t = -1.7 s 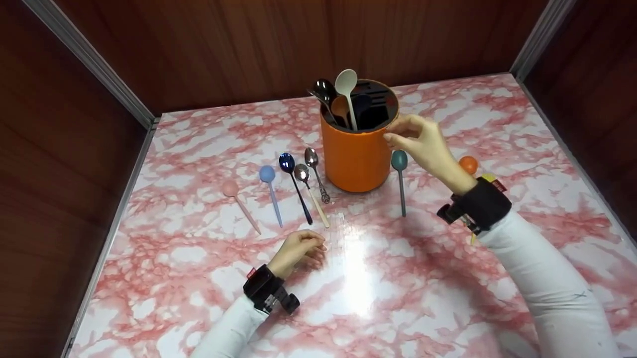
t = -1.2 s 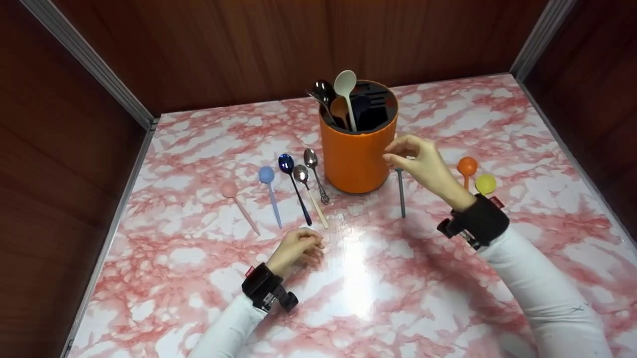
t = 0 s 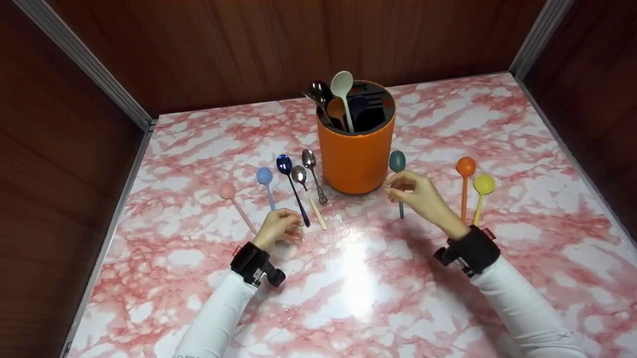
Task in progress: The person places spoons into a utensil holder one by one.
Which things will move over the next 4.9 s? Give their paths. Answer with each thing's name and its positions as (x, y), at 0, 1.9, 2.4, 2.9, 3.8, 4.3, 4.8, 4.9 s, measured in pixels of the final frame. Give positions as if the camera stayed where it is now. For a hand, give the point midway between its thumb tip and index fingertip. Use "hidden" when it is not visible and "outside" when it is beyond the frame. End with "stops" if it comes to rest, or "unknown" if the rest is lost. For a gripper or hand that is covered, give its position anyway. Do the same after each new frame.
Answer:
light blue plastic spoon: (270, 195) (270, 195) (269, 195) (267, 195) (278, 194) (285, 198) (295, 197) (296, 197)
left hand: (306, 214) (275, 186) (276, 188) (275, 189) (286, 187) (292, 188) (301, 188) (302, 188)
right hand: (391, 185) (406, 200) (407, 201) (406, 202) (403, 203) (399, 203) (396, 204) (394, 204)

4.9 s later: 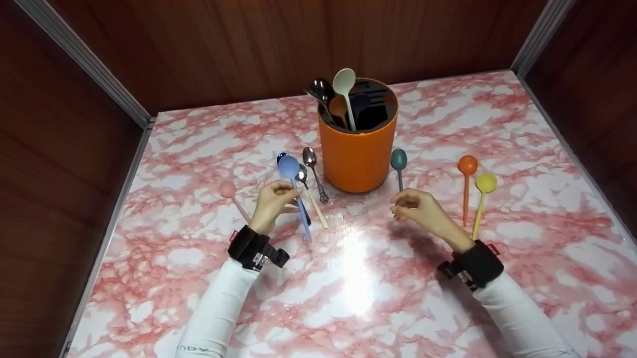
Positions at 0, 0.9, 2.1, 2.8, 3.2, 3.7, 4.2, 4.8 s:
light blue plastic spoon: (298, 196) (313, 199) (333, 202) (339, 203) (348, 188) (354, 164) (365, 136) (372, 94)
left hand: (304, 187) (320, 193) (340, 199) (340, 201) (330, 206) (318, 212) (308, 219) (309, 227)
right hand: (396, 202) (370, 208) (351, 221) (354, 220) (362, 206) (368, 185) (377, 158) (380, 122)

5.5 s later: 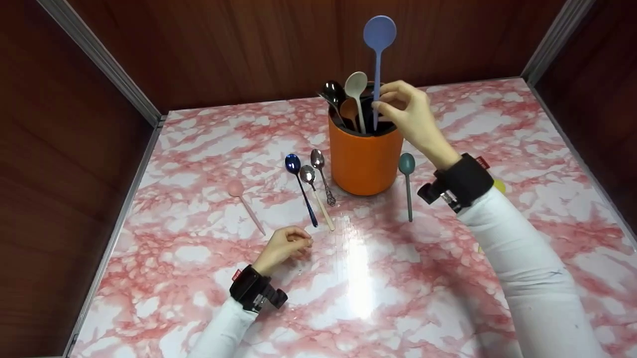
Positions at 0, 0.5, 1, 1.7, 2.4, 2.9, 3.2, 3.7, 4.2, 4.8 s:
light blue plastic spoon: (377, 73) (361, 80) (351, 95) (348, 112) stops
left hand: (316, 237) (313, 238) (314, 239) (318, 239) (317, 237) (314, 236) (312, 234) (302, 225) (287, 208) (300, 189)
right hand: (380, 99) (364, 103) (358, 112) (377, 118) (386, 139) (389, 164) (392, 177) (395, 191) (403, 196) (408, 199)

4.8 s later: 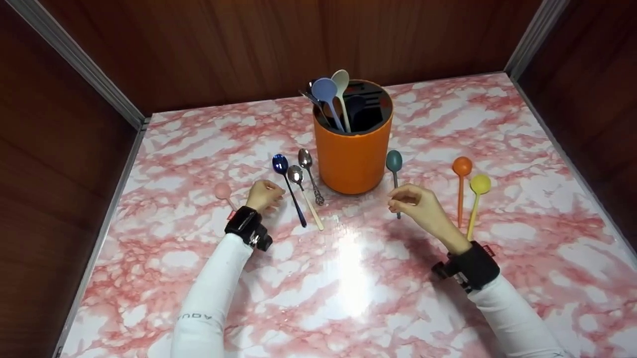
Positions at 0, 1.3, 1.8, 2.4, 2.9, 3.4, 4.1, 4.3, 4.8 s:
dark blue metal spoon: (290, 187) hidden (286, 190) (283, 191) (279, 188) (281, 188) (295, 187) (299, 188) (313, 192)
right hand: (395, 196) (401, 201) (403, 202) (403, 203) (403, 203) (402, 203) (397, 200) (394, 200) (382, 200)

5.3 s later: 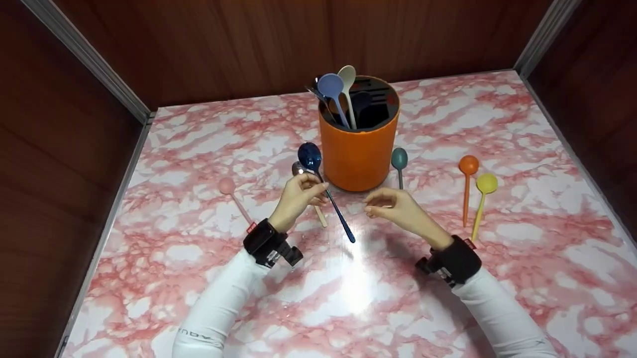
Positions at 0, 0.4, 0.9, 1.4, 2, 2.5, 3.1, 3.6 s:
dark blue metal spoon: (326, 190) (334, 190) (342, 192) (343, 195) (346, 189) (351, 160) (355, 111) (353, 67)
left hand: (330, 182) (338, 183) (346, 184) (347, 186) (342, 196) (336, 215) (332, 223) (332, 224)
right hand: (370, 203) (360, 207) (356, 209) (354, 210) (355, 204) (359, 178) (362, 136) (357, 97)

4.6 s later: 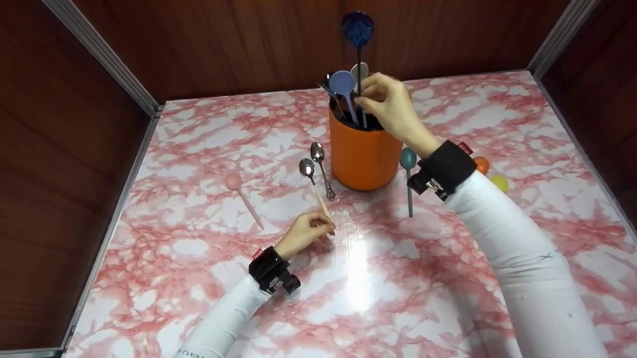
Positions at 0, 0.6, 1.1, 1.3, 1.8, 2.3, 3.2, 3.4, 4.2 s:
dark blue metal spoon: (359, 72) (350, 100) stops
right hand: (362, 94) (372, 99) (374, 107) (374, 114) (369, 134) (367, 158) (383, 184) (386, 188) (406, 177)

